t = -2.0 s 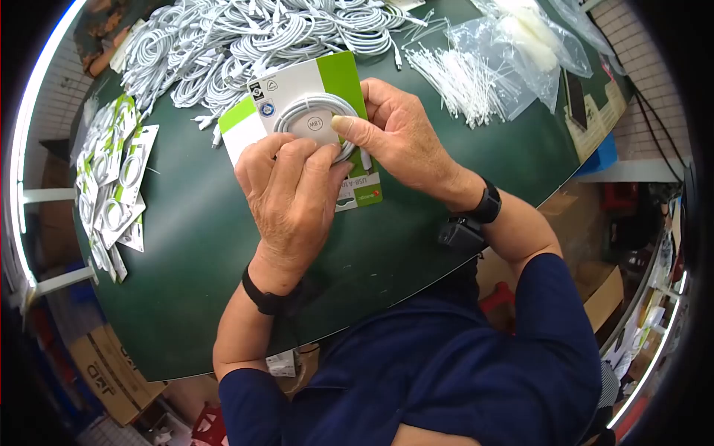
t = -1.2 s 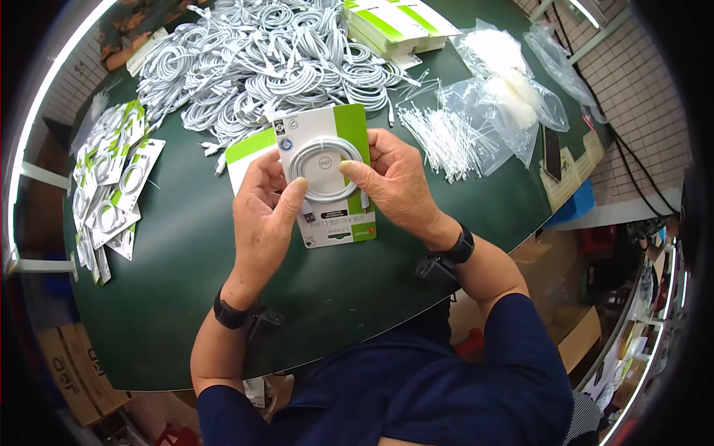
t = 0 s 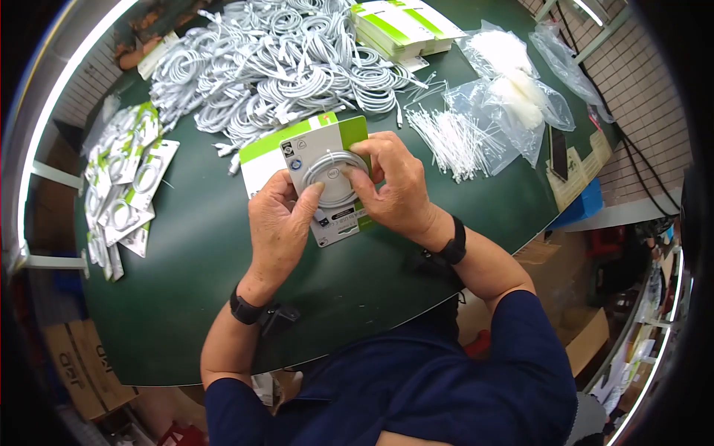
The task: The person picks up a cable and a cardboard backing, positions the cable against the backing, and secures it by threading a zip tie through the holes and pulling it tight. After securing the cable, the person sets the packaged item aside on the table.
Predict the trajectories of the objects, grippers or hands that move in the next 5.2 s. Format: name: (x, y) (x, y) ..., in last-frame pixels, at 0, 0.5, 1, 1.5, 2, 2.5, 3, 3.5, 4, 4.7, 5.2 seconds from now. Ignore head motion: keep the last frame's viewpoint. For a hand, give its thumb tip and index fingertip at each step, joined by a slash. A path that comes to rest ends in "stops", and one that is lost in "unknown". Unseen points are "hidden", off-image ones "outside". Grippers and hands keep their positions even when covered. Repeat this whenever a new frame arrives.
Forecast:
green and white card with coiled cable attached: (330, 181) (207, 186) hidden hidden hidden hidden hidden hidden hidden hidden hidden
coiled white USB cable: hidden hidden hidden hidden hidden (203, 119) (184, 98) (180, 89) (351, 110) (328, 178) (323, 160)
left hand: (319, 186)/(316, 176) (181, 184)/(181, 175) (135, 199)/(140, 192) (203, 138)/(204, 130) (240, 140)/(245, 125) (207, 116)/(196, 124) (172, 100)/(177, 93) (172, 91)/(176, 87) (346, 108)/(350, 104) (303, 150)/(313, 139) (283, 145)/(302, 133)
right hand: (358, 164)/(365, 147) (358, 162)/(356, 148) (352, 173)/(355, 170) (355, 175)/(358, 171) (353, 180)/(357, 173) (355, 181)/(358, 174) (351, 183)/(354, 179) (351, 184)/(352, 179) (352, 172)/(311, 163) (353, 176)/(334, 176) (355, 154)/(336, 152)

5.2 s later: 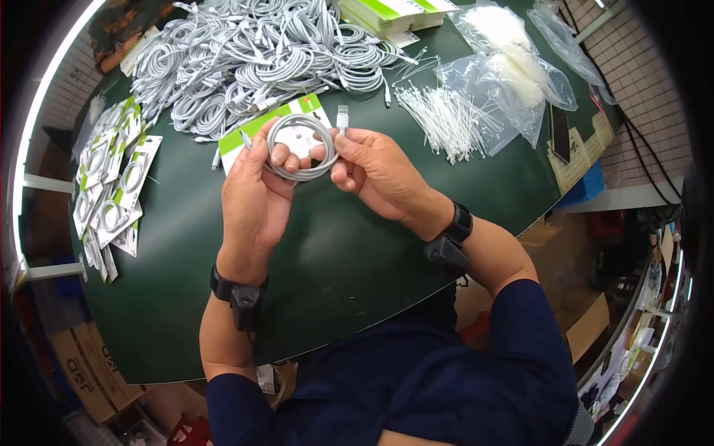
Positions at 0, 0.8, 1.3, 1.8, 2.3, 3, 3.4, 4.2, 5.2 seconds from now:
coiled white USB cable: (301, 147) (310, 185) (316, 201) (309, 188) (311, 160) (318, 154) (301, 157) (326, 195) (343, 129)
left hand: (257, 134)/(278, 119) (310, 173)/(312, 160) (304, 187)/(313, 171) (301, 182)/(301, 150) (347, 194)/(331, 139) (325, 194)/(336, 183) (315, 195)/(316, 186) (323, 233)/(333, 227) (284, 170)/(267, 124)
right hand: (335, 139)/(315, 138) (322, 170)/(323, 190) (323, 197)/(332, 214) (320, 185)/(323, 197) (331, 160)/(326, 179) (342, 159)/(316, 127) (351, 187)/(316, 141) (358, 228)/(345, 211) (358, 166)/(362, 154)

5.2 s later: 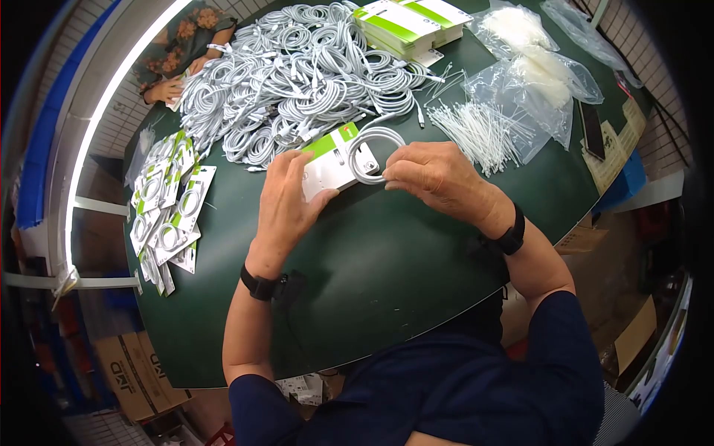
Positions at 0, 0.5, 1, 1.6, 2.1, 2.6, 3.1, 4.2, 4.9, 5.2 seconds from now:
coiled white USB cable: (377, 155) (390, 135) (394, 122) (354, 181) (353, 197) (353, 188) (357, 169) (343, 187) (352, 191) (356, 193)
green and white cardboard backing: (329, 162) (330, 163) (319, 147) (361, 222) (343, 250) (343, 225) (352, 184) (338, 194) (347, 198) (349, 198)
left hand: (330, 194)/(311, 154) (326, 204)/(308, 146) (299, 174)/(296, 153) (350, 235)/(352, 223) (346, 256)/(363, 247) (340, 238)/(355, 223) (358, 205)/(369, 187) (331, 186)/(337, 179) (341, 188)/(343, 178) (347, 192)/(342, 180)
right hand: (393, 187)/(395, 177) (402, 166)/(407, 156) (405, 155)/(409, 143) (367, 214)/(367, 204) (369, 223)/(369, 214) (377, 226)/(377, 219) (375, 199)/(376, 190) (361, 219)/(351, 207) (380, 217)/(366, 211) (382, 220)/(366, 211)

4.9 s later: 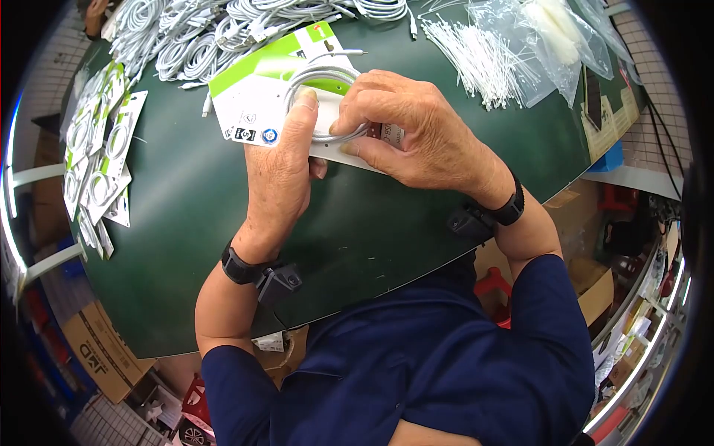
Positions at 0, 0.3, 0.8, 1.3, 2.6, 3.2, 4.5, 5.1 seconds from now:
coiled white USB cable: (325, 103) (330, 105) (312, 95) (245, 77) (362, 172) (416, 242) (406, 236) (436, 247)
green and white cardboard backing: (318, 111) (320, 112) (310, 104) (268, 84) (346, 153) (405, 215) (395, 205) (410, 223)
white zip tie: hidden hidden hidden hidden outside (453, 41) (489, 10) (426, 74)
left hand: (309, 97)/(311, 85) (318, 103)/(309, 88) (298, 103)/(290, 87) (230, 84)/(221, 70) (332, 166)/(335, 137) (377, 231)/(397, 202) (378, 227)/(390, 195) (382, 227)/(398, 205)
right hand: (363, 140)/(345, 130) (364, 145)/(345, 132) (347, 137)/(324, 118) (458, 43)/(463, 36) (508, 4)/outside (450, 20)/(449, 9) (486, 14)/(492, 15) (416, 48)/(413, 44)

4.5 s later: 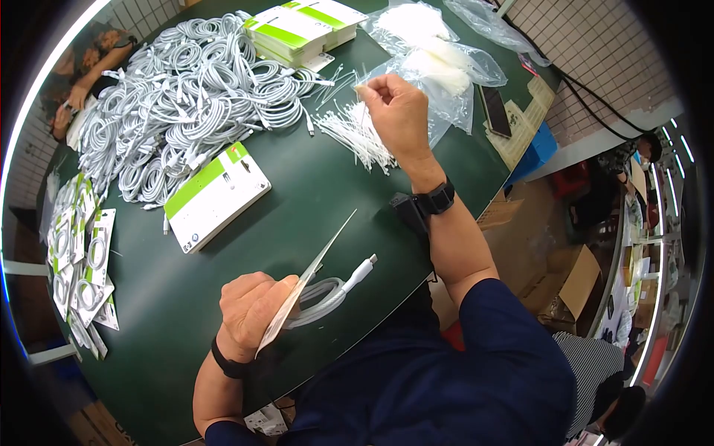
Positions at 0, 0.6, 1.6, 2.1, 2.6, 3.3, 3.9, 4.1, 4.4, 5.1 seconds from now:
coiled white USB cable: (318, 301) (349, 303) (391, 319) (390, 313) (388, 310) (389, 307) (237, 233) (215, 193) (237, 177) (230, 184)
green and white cardboard backing: (303, 281) (323, 291) (336, 317) (336, 316) (335, 314) (334, 314) (232, 223) (227, 188) (244, 173) (231, 180)
white zip tie: (359, 89) (308, 175) (324, 254) (315, 267) (317, 289) (317, 283) (247, 275) (236, 244) (245, 227) (260, 248)
left hand: (299, 299)/(294, 276) (306, 299)/(305, 280) (311, 320)/(319, 303) (310, 319)/(319, 300) (308, 320)/(316, 301) (312, 308)/(317, 294) (239, 247)/(223, 231) (207, 199)/(196, 185) (224, 181)/(206, 166) (220, 190)/(211, 186)
right hand: (356, 94)/(363, 92) (295, 158)/(294, 154) (302, 278)/(294, 268) (300, 283)/(295, 271) (310, 290)/(305, 286) (318, 293)/(310, 286) (318, 145)/(325, 127) (284, 213)/(275, 205) (274, 224)/(250, 223) (261, 237)/(254, 240)

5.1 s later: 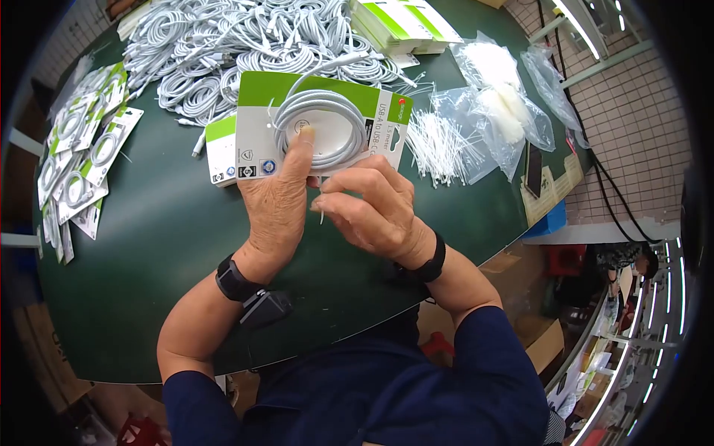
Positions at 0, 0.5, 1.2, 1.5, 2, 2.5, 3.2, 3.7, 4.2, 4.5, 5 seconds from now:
coiled white USB cable: (319, 130) (324, 131) (330, 126) (329, 125) (327, 123) (332, 132) (335, 136) (343, 134) stops
green and white cardboard backing: (322, 127) (316, 132) (325, 123) (325, 121) (327, 120) (330, 128) (334, 142) (340, 137) stops
white zip tie: (322, 207) (339, 196) (329, 205) (332, 206) (326, 207) (325, 215) (359, 122) (357, 151) (351, 177) (345, 186) (343, 189)
left hand: (308, 131)/(294, 123) (307, 136)/(284, 111) (308, 134)/(293, 99) (309, 130)/(293, 96) (313, 131)/(298, 99) (314, 133)/(291, 101) (328, 147)/(320, 127) (329, 151)/(319, 124) (327, 147)/(307, 111) stops
right hand: (323, 198)/(325, 197) (339, 175)/(337, 170) (334, 187)/(335, 175) (336, 188)/(340, 181) (327, 204)/(338, 203) (326, 195)/(338, 192) (363, 143)/(360, 127) (367, 162)/(355, 149) (363, 187)/(362, 182) (359, 187)/(357, 179) (358, 182)/(353, 174)

